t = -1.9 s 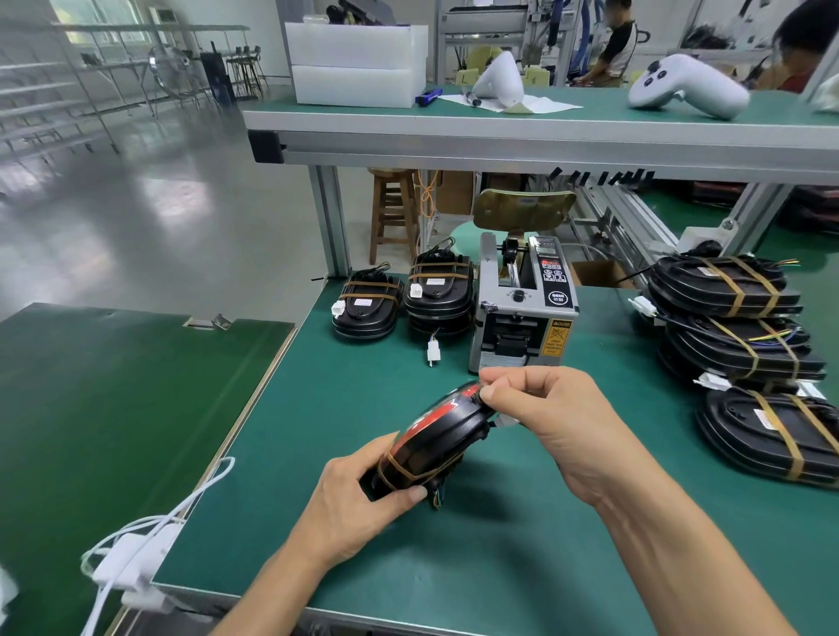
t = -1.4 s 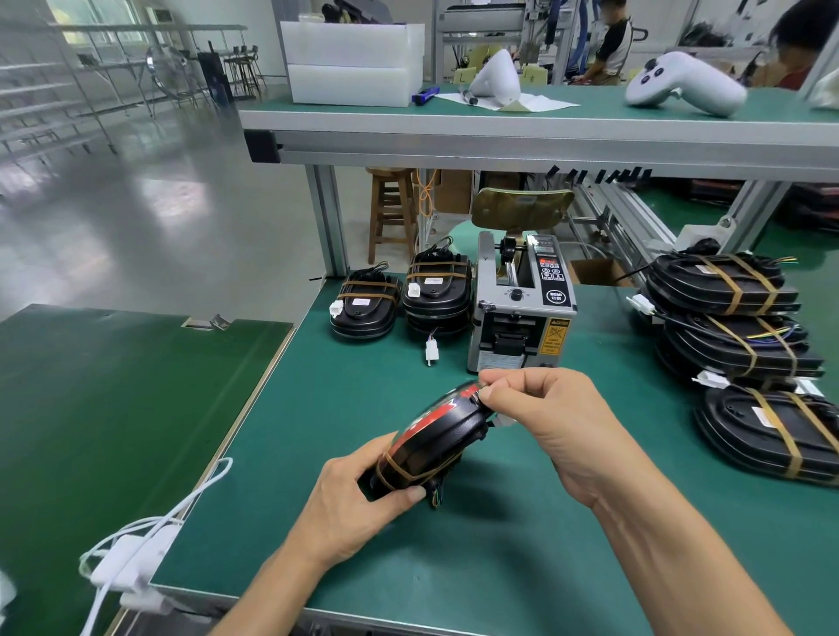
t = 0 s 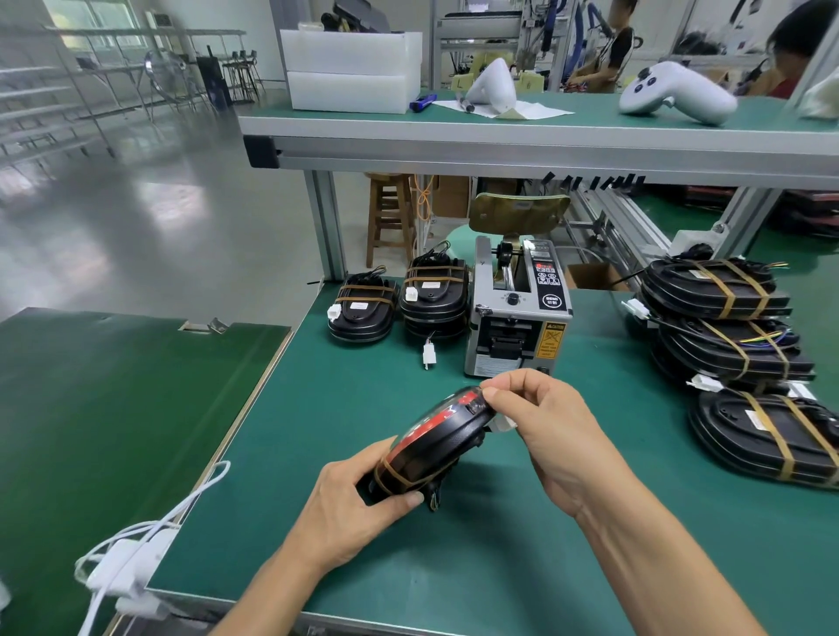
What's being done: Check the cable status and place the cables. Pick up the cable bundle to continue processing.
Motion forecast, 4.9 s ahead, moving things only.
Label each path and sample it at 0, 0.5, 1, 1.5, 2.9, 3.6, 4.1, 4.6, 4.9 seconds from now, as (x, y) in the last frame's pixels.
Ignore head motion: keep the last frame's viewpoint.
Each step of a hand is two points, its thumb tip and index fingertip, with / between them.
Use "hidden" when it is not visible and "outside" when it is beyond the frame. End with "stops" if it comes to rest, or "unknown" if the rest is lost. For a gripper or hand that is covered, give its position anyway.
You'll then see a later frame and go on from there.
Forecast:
black oval unit with banded cable: (426, 445) (423, 444) (421, 443) (416, 426) (418, 431) (415, 436) stops
left hand: (419, 494)/(417, 442) (418, 491)/(416, 442) (419, 508)/(419, 441) (399, 475)/(400, 416) (412, 482)/(404, 421) stops
right hand: (483, 394)/(483, 394) (457, 418)/(475, 363) (412, 459)/(446, 365) (361, 508)/(379, 423) (513, 337)/(513, 339) (461, 383)/(462, 394) (433, 414)/(429, 418) stops

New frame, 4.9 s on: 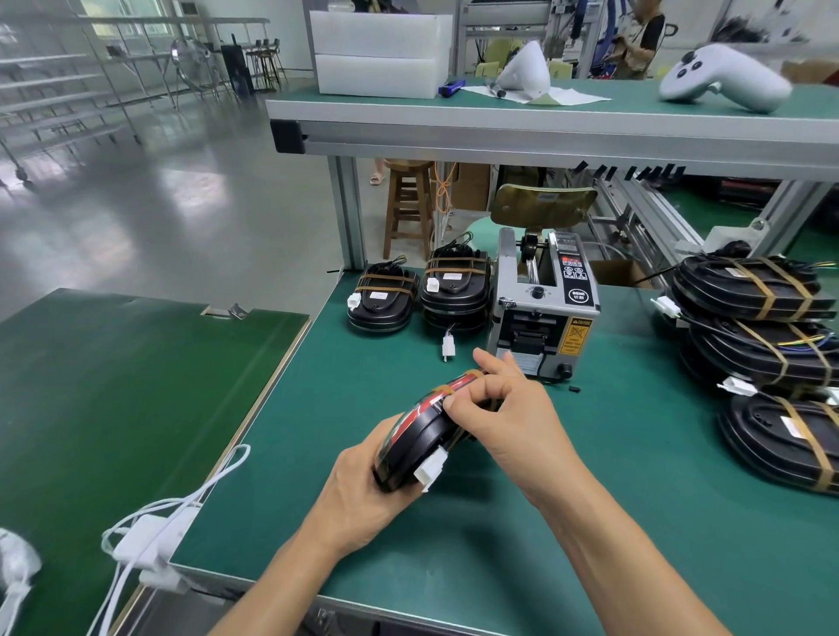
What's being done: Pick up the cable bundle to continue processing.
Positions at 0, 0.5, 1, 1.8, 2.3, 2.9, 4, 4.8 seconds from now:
right hand: (449, 407)/(448, 417) (450, 408)/(442, 412) (444, 408)/(456, 408) (452, 394)/(454, 398) (478, 365)/(484, 374) (541, 336)/(535, 336) (508, 374)/(511, 379) (505, 378)/(510, 384)

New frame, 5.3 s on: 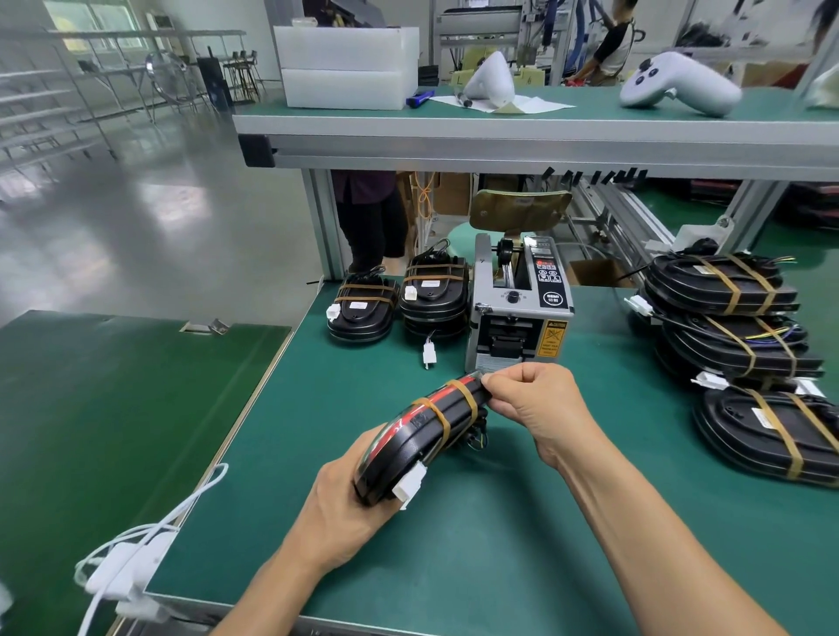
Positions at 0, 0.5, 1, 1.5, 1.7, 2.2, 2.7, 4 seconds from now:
black oval unit with banded cable: (421, 437) (423, 436) (422, 436) (428, 433) (425, 431) (403, 434) (410, 424) (412, 425)
left hand: (415, 483)/(406, 428) (418, 484)/(406, 427) (420, 481)/(406, 425) (424, 507)/(412, 430) (431, 507)/(406, 417) (408, 472)/(386, 405) (398, 466)/(384, 439) (400, 470)/(388, 429)
right hand: (484, 381)/(489, 389) (495, 372)/(491, 381) (478, 369)/(461, 380) (441, 405)/(462, 371) (434, 407)/(459, 368) (388, 443)/(416, 376) (527, 356)/(517, 364) (509, 369)/(509, 374)

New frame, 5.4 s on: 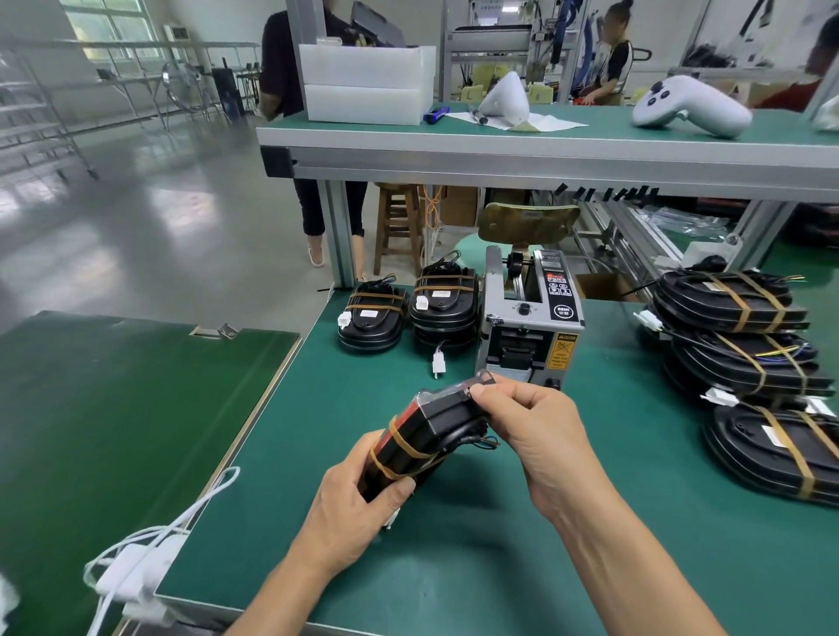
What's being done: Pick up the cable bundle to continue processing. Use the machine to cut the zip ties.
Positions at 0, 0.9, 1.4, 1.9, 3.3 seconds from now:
black oval unit with banded cable: (425, 438) (428, 439) (429, 435) (411, 437) (381, 292)
left hand: (412, 476)/(399, 433) (413, 479)/(401, 429) (410, 475)/(398, 437) (365, 425)/(394, 421) (340, 297)/(354, 313)
right hand: (472, 391)/(468, 402) (481, 385)/(485, 389) (459, 392)/(484, 375) (491, 419)/(483, 389) (442, 479)/(429, 458)

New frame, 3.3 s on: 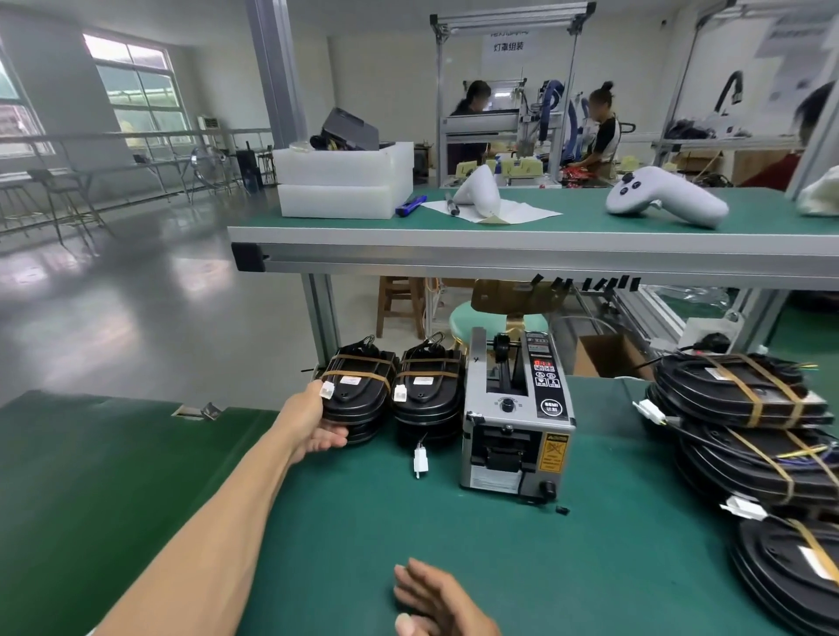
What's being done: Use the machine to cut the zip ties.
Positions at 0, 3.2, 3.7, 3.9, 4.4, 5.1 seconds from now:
black oval unit with banded cable: (738, 388) (761, 387) (723, 478) (605, 525) (429, 568) (439, 604)
left hand: (316, 385)/(333, 400) (382, 552)/(367, 595) (369, 554)/(375, 586) (370, 548)/(397, 561) (409, 616)/(404, 562) outside/(357, 577)
right hand: (418, 618)/(403, 589) (718, 397)/(710, 398) (705, 556)/(742, 531) outside/(660, 581) outside/(499, 567) (502, 606)/(482, 532)

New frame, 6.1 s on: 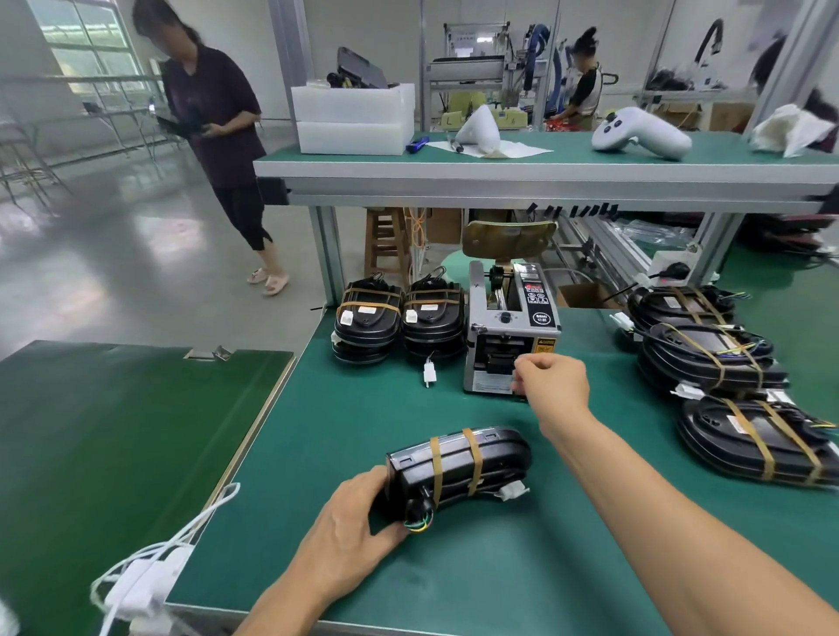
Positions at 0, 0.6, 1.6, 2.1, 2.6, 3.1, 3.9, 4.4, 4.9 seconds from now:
right hand: (524, 370)/(510, 375) (512, 357)/(510, 356) (433, 443)/(437, 446) (410, 460)/(408, 478) (411, 466)/(406, 485) (410, 469)/(410, 485) (405, 468)/(411, 479) (429, 455)/(434, 452) (448, 422)/(459, 420)

